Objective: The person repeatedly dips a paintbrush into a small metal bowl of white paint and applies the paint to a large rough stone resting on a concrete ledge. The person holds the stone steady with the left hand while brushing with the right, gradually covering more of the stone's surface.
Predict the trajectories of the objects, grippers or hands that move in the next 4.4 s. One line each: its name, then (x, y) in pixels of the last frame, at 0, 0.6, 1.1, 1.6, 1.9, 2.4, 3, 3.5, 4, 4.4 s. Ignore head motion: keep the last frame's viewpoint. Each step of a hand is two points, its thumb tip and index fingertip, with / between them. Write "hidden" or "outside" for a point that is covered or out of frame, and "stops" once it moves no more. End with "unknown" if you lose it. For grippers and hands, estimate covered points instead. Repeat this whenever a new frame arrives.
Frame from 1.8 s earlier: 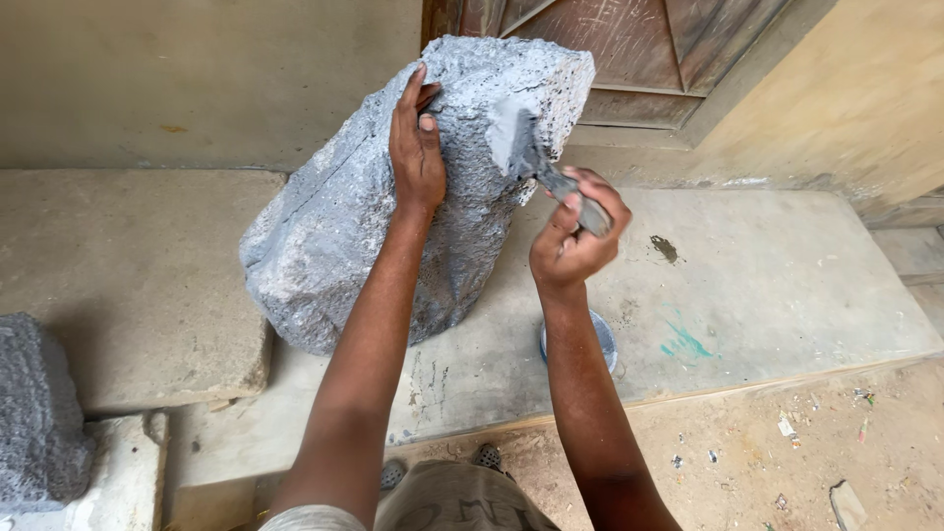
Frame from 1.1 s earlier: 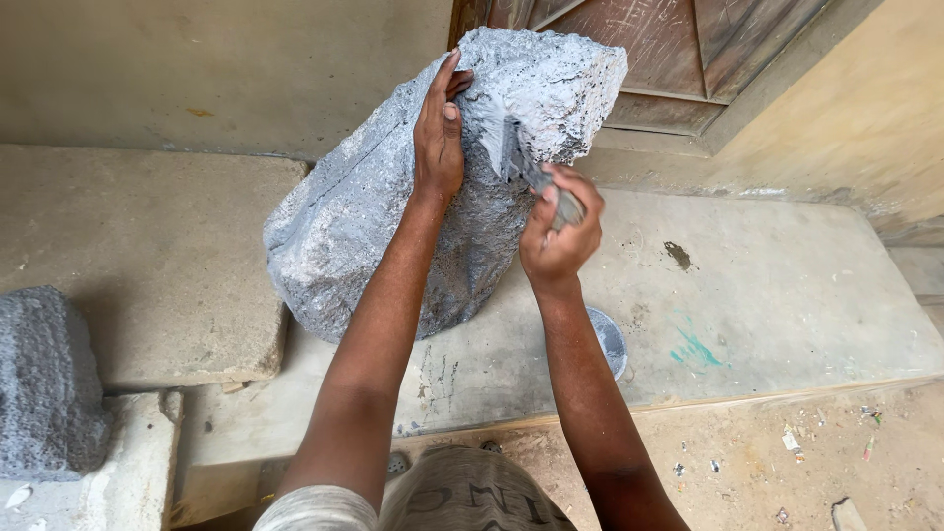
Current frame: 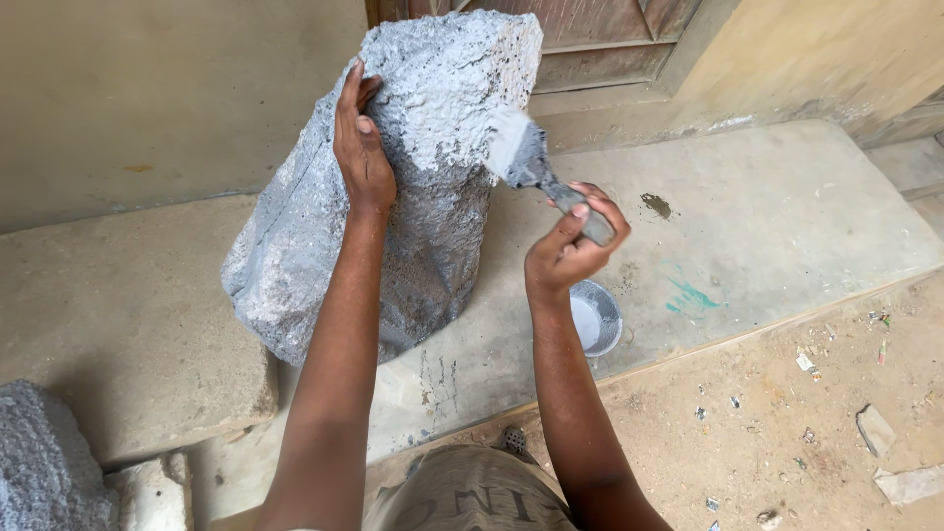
paintbrush with grey handle: (549, 181) (576, 105) (550, 170) (521, 192) (541, 176) (537, 191) (540, 193) (550, 184) (553, 174) (570, 181)
left hand: (364, 124)/(359, 67) (360, 127)/(354, 71) (352, 127)/(344, 71) (341, 126)/(335, 68) stops
right hand: (578, 201)/(589, 189) (630, 92)/(631, 79) (590, 182)/(599, 171) (546, 211)/(556, 200) (568, 216)/(575, 205) (561, 228)/(556, 225) (572, 220)/(576, 213) (574, 204)/(582, 195) (584, 185)/(589, 177) (597, 201)/(608, 187)

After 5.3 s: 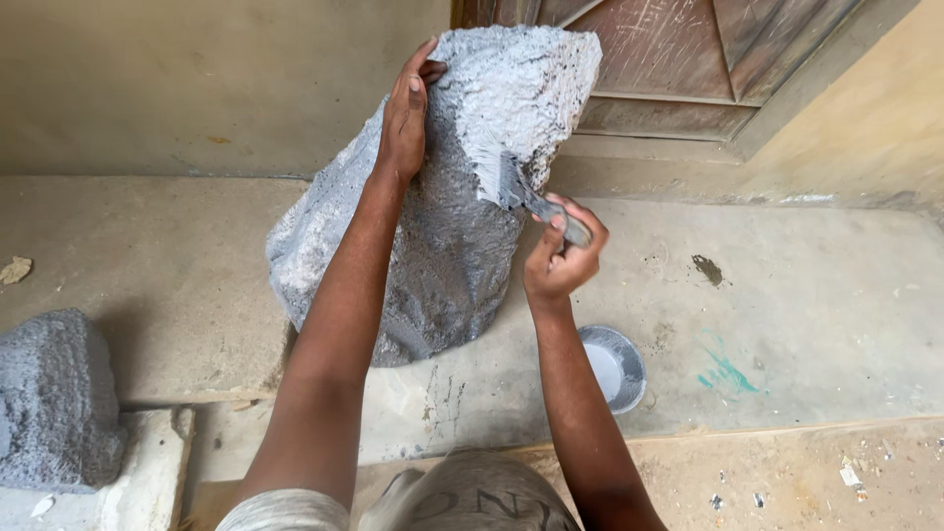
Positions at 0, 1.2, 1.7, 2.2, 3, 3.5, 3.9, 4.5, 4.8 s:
paintbrush with grey handle: (531, 199) (497, 147) (498, 200) (513, 224) (464, 235) (521, 236) (526, 231) (568, 217) (470, 246)
left hand: (412, 76)/(433, 34) (398, 57)/(450, 27) (400, 57)/(452, 28) (403, 59)/(450, 26) (404, 58)/(449, 25) (404, 58)/(449, 23) (407, 63)/(448, 25) stops
right hand: (555, 216)/(571, 204) (523, 153)/(537, 143) (521, 218)/(534, 211) (534, 246)/(548, 238) (481, 256)/(493, 250) (533, 258)/(549, 252) (541, 249)/(554, 243) (573, 262)/(584, 255) (483, 284)/(475, 283)

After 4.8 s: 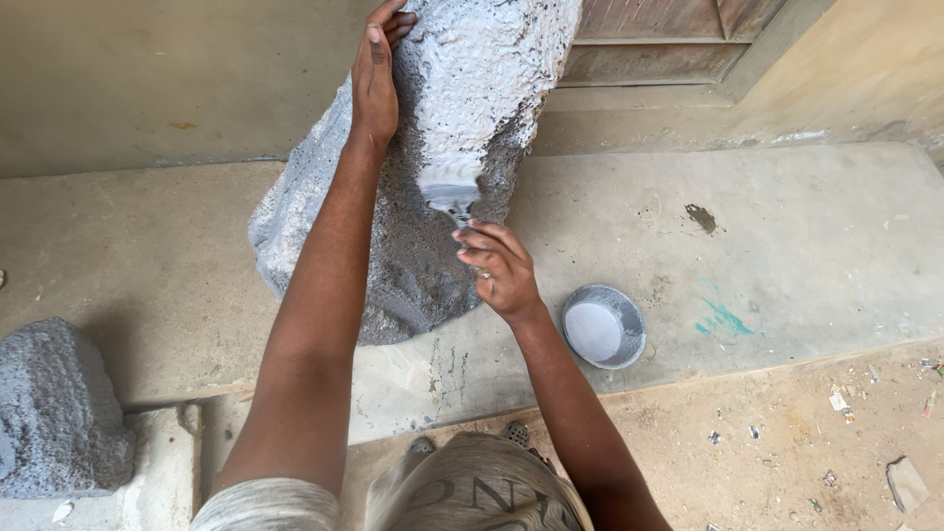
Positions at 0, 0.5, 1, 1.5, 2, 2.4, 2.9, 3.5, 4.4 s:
paintbrush with grey handle: (459, 214) (551, 179) (488, 192) (562, 164) (542, 166) (532, 174) (554, 166) (558, 173) (571, 151)
left hand: (371, 22)/outside (368, 26)/outside (365, 34)/outside (365, 31)/outside (372, 25)/outside (380, 24)/outside (398, 38)/outside (400, 41)/outside (398, 40)/(417, 3)
right hand: (476, 252)/(469, 251) (558, 220)/(549, 219) (507, 231)/(496, 224) (595, 186)/(606, 178) (588, 185)/(602, 179) (565, 187)/(582, 179) (588, 182)/(601, 175) (595, 190)/(606, 185) (612, 184)/(619, 177)

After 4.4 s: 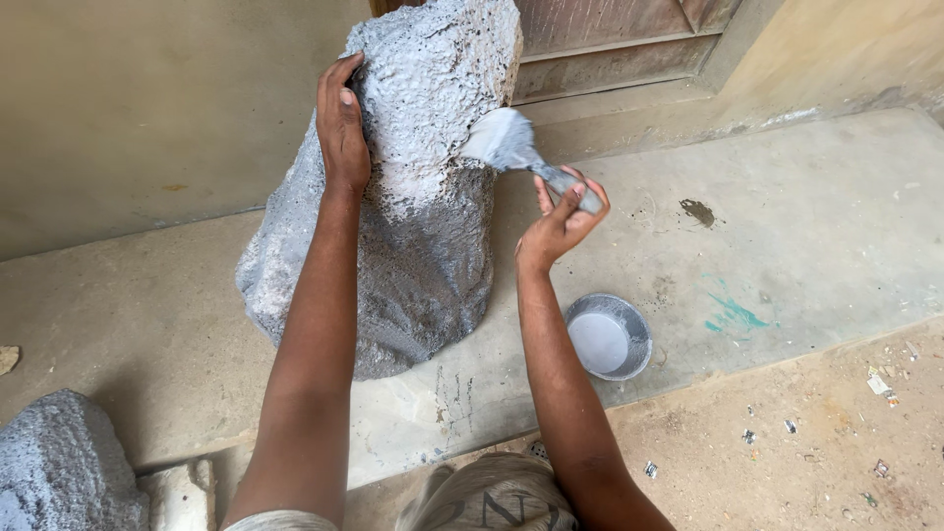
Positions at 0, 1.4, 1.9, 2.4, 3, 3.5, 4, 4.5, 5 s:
paintbrush with grey handle: (534, 164) (625, 333) (630, 338) (615, 293) (414, 179) (507, 212) (510, 184) (496, 195) (510, 183)
left hand: (343, 84)/(362, 47) (318, 85)/(308, 45) unknown
right hand: (578, 190)/(585, 183) (667, 338)/(667, 333) (674, 341)/(668, 337) (676, 298)/(664, 292) (427, 211)/(419, 213) (551, 240)/(554, 234) (560, 196)/(572, 191) (549, 200)/(559, 198) (554, 186)/(563, 199)

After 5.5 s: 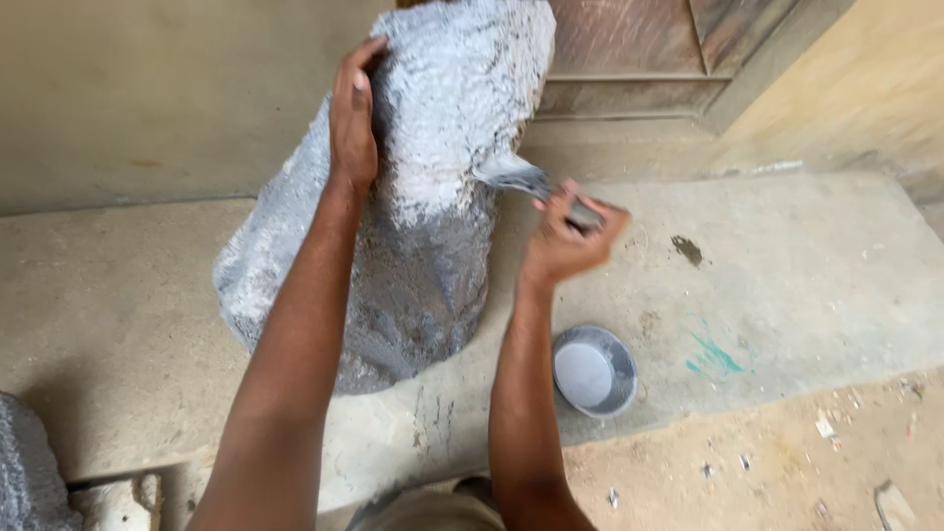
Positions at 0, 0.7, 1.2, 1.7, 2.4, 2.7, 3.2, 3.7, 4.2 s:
paintbrush with grey handle: (540, 190) (575, 226) (522, 196) (521, 194) (540, 180) (520, 186) (565, 172) (566, 155) (555, 167)
left hand: (360, 80)/(386, 45) (352, 78)/(375, 40) (352, 76)/(370, 38) (352, 77)/(369, 40) (354, 76)/(372, 39) (354, 78)/(372, 40) (358, 73)/(372, 36) stops
right hand: (576, 183)/(587, 205) (594, 247)/(599, 247) (550, 231)/(553, 221) (541, 218)/(548, 214) (563, 201)/(570, 200) (553, 209)/(561, 204) (601, 173)/(616, 173) (586, 169)/(599, 169) (569, 171)/(584, 171)

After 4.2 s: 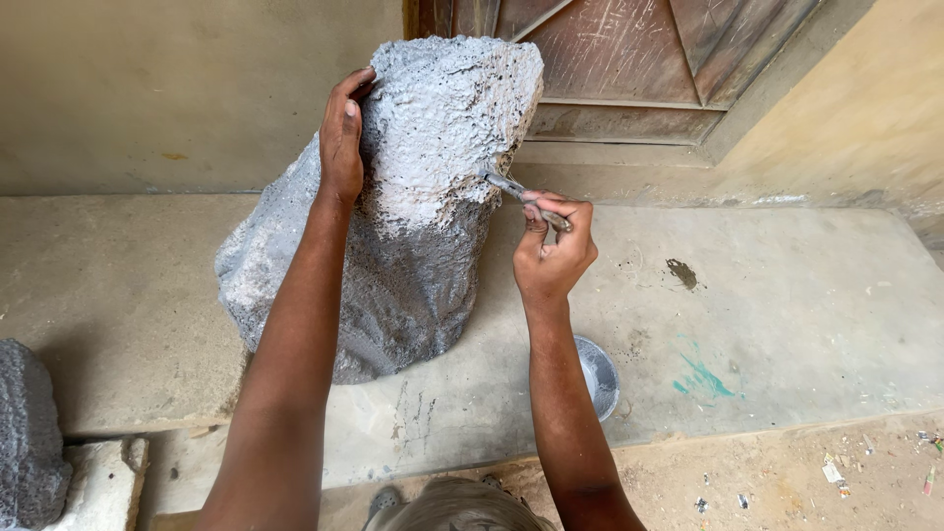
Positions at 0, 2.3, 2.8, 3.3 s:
paintbrush with grey handle: (522, 195) (616, 395) (583, 387) (624, 426)
left hand: (352, 97)/(372, 62) (339, 94)/(330, 49) unknown
right hand: (535, 200)/(547, 201) (622, 385)/(632, 379) (580, 381)/(580, 369) (667, 434)/(654, 434)

